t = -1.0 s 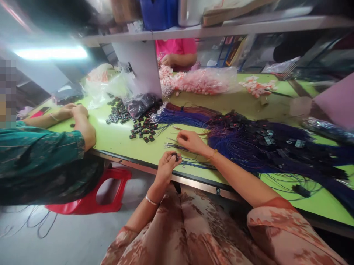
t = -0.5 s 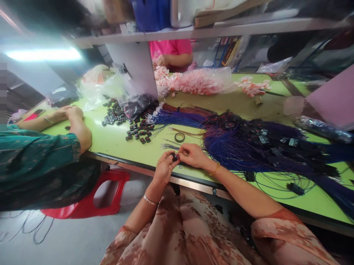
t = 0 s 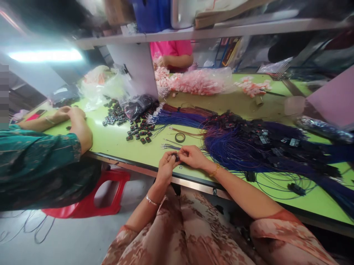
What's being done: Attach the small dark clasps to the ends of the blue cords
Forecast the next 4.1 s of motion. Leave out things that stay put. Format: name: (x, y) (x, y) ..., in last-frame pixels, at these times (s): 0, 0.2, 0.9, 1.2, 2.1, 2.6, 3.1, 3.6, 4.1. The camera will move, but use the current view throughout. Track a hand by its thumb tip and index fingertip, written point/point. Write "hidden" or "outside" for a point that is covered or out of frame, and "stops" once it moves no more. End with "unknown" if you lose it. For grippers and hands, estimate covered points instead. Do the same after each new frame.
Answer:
small dark clasp: (177, 158) (177, 158) (191, 134) hidden hidden hidden hidden hidden hidden
blue cord: (205, 164) (204, 165) (207, 138) hidden hidden hidden hidden hidden hidden
small dark clasp: hidden hidden hidden hidden (144, 146) (164, 154) (168, 156) (169, 159) (168, 161)
blue cord: hidden hidden (195, 164) (195, 164) (183, 163) (177, 162) (181, 162) (185, 163) (189, 164)
left hand: (177, 155)/(176, 154) (178, 156)/(176, 154) (173, 153)/(169, 146) (176, 155)/(172, 147) (148, 148)/(146, 141) (164, 156)/(164, 148) (167, 158)/(168, 151) (171, 161)/(169, 155) (170, 164)/(167, 159)
right hand: (180, 156)/(181, 159) (180, 156)/(181, 159) (200, 138)/(198, 130) (236, 132)/(237, 130) (188, 159)/(187, 161) (173, 157)/(174, 160) (174, 159)/(177, 163) (173, 161)/(176, 165) (180, 147)/(180, 150)

